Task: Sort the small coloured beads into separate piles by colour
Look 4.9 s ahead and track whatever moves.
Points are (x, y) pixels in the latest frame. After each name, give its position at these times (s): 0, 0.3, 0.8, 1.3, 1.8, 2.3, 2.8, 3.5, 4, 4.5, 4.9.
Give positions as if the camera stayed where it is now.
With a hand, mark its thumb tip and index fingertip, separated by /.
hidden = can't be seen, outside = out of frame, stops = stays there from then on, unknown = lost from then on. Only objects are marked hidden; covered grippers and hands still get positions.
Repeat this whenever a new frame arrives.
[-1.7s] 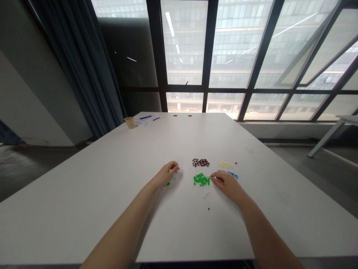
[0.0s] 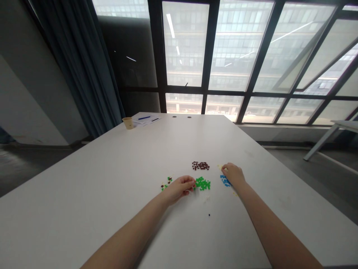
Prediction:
pale yellow bead: hidden hidden hidden (175, 174) (189, 176) (194, 181) (195, 186) (233, 169) hidden hidden hidden
left hand: (196, 184)/(195, 185) (185, 173)/(185, 173) (172, 175)/(174, 175) (176, 173)/(177, 175) (189, 175)/(186, 170) (193, 180)/(191, 173) (197, 185)/(196, 177) (193, 179)/(195, 174) (165, 169)/(167, 168) (171, 177)/(172, 180) (180, 174)/(179, 173)
right hand: (224, 168)/(223, 171) (229, 167)/(227, 168) (228, 168)/(226, 169) (226, 168)/(224, 170) (225, 168)/(224, 170) (212, 175)/(209, 173) (198, 188)/(195, 189) (235, 169)/(233, 169) (235, 163)/(235, 170) (226, 166)/(232, 175) (225, 167)/(231, 175)

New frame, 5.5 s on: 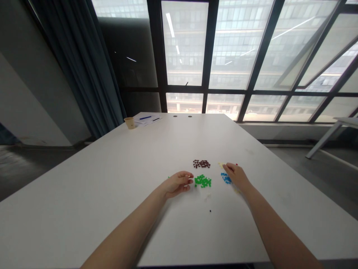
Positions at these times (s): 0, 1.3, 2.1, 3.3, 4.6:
pale yellow bead: (193, 180) (235, 167) hidden hidden hidden
pale yellow bead: hidden hidden hidden (186, 173) (193, 178)
left hand: (190, 179)/(190, 177) (194, 181)/(196, 176) (169, 174)/(172, 173) (185, 172)/(185, 171) (192, 179)/(193, 170)
right hand: (224, 165)/(228, 174) (236, 167)/(234, 167) (229, 164)/(234, 172) (226, 165)/(233, 173) (210, 176)/(206, 174)

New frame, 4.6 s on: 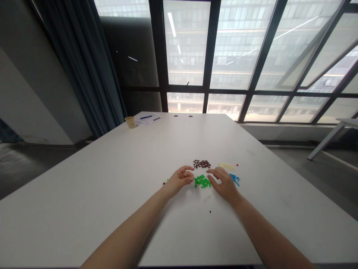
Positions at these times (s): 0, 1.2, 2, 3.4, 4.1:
left hand: (192, 179)/(193, 171) (194, 179)/(194, 173) (170, 172)/(171, 172) (192, 178)/(192, 176) (194, 180)/(194, 177)
right hand: (210, 176)/(207, 174) (240, 169)/(239, 169) (238, 161)/(238, 169) (234, 162)/(240, 171) (218, 170)/(217, 170)

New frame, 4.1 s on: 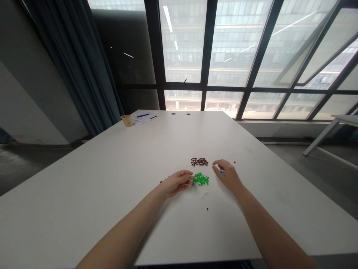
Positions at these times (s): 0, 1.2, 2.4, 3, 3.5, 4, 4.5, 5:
white bead: hidden hidden (190, 175) (194, 178) (196, 184) (197, 183) (207, 195) (207, 196)
left hand: (191, 177)/(191, 175) (175, 165)/(176, 165) (189, 174)/(189, 173) (189, 178)/(189, 177) (195, 184)/(194, 184) (192, 178)/(193, 178) (180, 164)/(181, 166) (172, 178)/(172, 177)
right hand: (215, 167)/(214, 167) (215, 166)/(212, 167) (219, 164)/(227, 172) (219, 164)/(227, 172) (200, 183)/(196, 179) (200, 185)/(197, 186) (209, 195)/(207, 196) (216, 176)/(219, 181)

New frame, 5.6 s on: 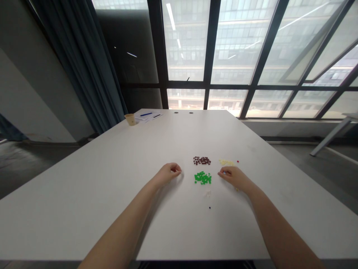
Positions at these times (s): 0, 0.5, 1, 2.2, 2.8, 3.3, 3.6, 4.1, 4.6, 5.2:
green bead: (181, 172) (188, 172) (192, 174) (213, 178) stops
white bead: hidden hidden hidden hidden hidden (179, 173) (187, 171) (192, 173) (196, 177) (198, 179)
left hand: (181, 173)/(181, 173) (188, 171)/(188, 169) (194, 176)/(194, 170) (188, 169)/(187, 166) (175, 173)/(176, 173) (177, 174)/(179, 175) (186, 171)/(186, 171) (190, 173)/(191, 172) (194, 177)/(195, 177) (196, 179)/(197, 178)
right hand: (219, 174)/(222, 179) (217, 174)/(220, 179) (217, 174)/(220, 180) (214, 176)/(212, 177) (222, 166)/(226, 173) (220, 168)/(224, 174) (220, 169)/(223, 175) (218, 169)/(222, 176) (207, 175)/(203, 172) (201, 180)/(198, 181)

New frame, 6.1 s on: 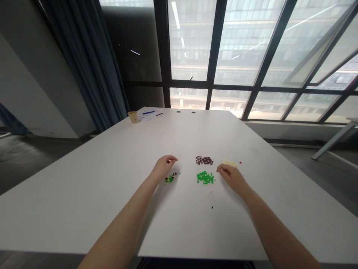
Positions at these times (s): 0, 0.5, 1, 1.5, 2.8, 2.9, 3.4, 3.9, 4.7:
green bead: (180, 173) (180, 173) (191, 168) (197, 175) hidden hidden hidden hidden hidden
left hand: (177, 162)/(179, 163) (180, 174)/(180, 174) (191, 168)/(190, 168) (197, 177)/(196, 176) (196, 173)/(197, 170) (191, 167)/(192, 166) (180, 162)/(180, 162) (177, 175)/(176, 174) (187, 167)/(190, 165)
right hand: (221, 171)/(218, 174) (226, 166)/(223, 168) (224, 167)/(222, 170) (222, 169)/(219, 171) (211, 173)/(208, 172) (214, 174)/(213, 173) (221, 169)/(219, 169) (225, 164)/(225, 170) (219, 167)/(220, 174)

